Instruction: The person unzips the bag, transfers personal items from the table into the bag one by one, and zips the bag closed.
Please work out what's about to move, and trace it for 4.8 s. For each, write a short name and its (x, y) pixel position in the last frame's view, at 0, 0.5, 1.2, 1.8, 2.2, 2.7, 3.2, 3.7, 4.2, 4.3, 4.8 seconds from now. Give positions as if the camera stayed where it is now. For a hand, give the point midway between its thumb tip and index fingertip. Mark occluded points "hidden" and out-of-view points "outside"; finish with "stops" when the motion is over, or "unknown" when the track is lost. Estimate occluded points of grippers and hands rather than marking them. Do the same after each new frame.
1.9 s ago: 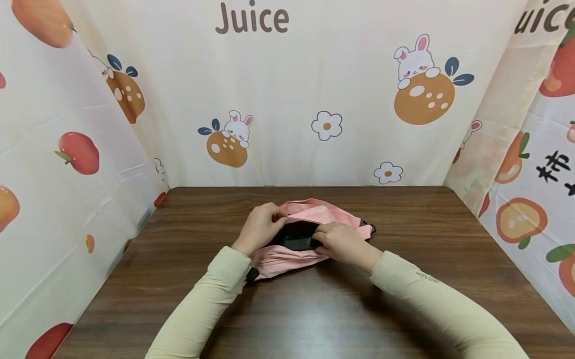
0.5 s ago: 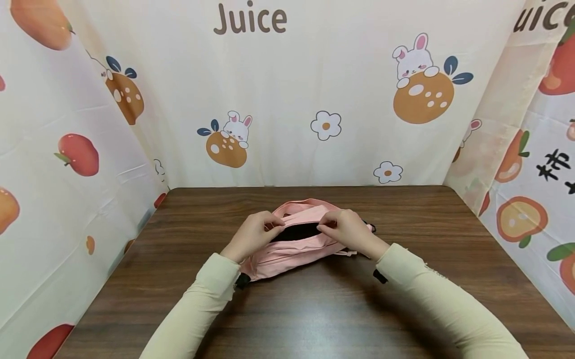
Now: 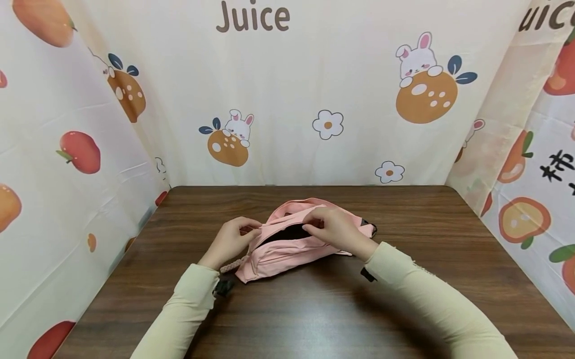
right hand: (304, 229) (282, 237) (257, 250) (246, 264) (246, 265) (243, 265) (248, 258) (250, 251) (257, 245) (260, 243) (269, 238)

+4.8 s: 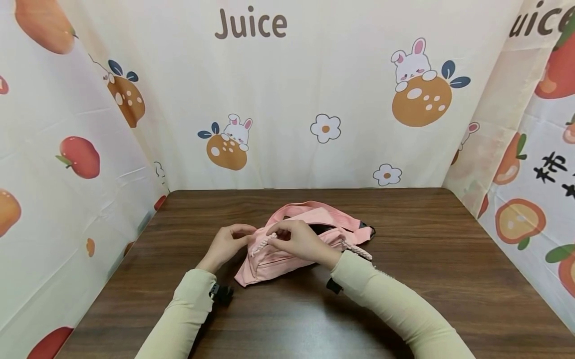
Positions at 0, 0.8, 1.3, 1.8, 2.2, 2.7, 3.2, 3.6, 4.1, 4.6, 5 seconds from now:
left hand: (254, 235) (255, 256) (254, 259) (252, 260) (251, 259) (257, 264) (256, 264) (255, 265) (262, 255) stops

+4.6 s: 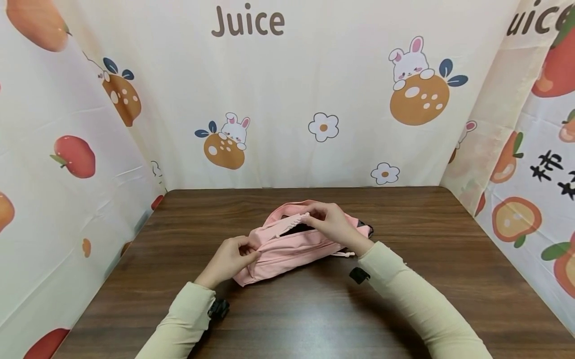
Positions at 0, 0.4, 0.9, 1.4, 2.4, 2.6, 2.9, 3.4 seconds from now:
right hand: (301, 219) (311, 216) (321, 214) (339, 212) (363, 216) (367, 218) (371, 220) unknown

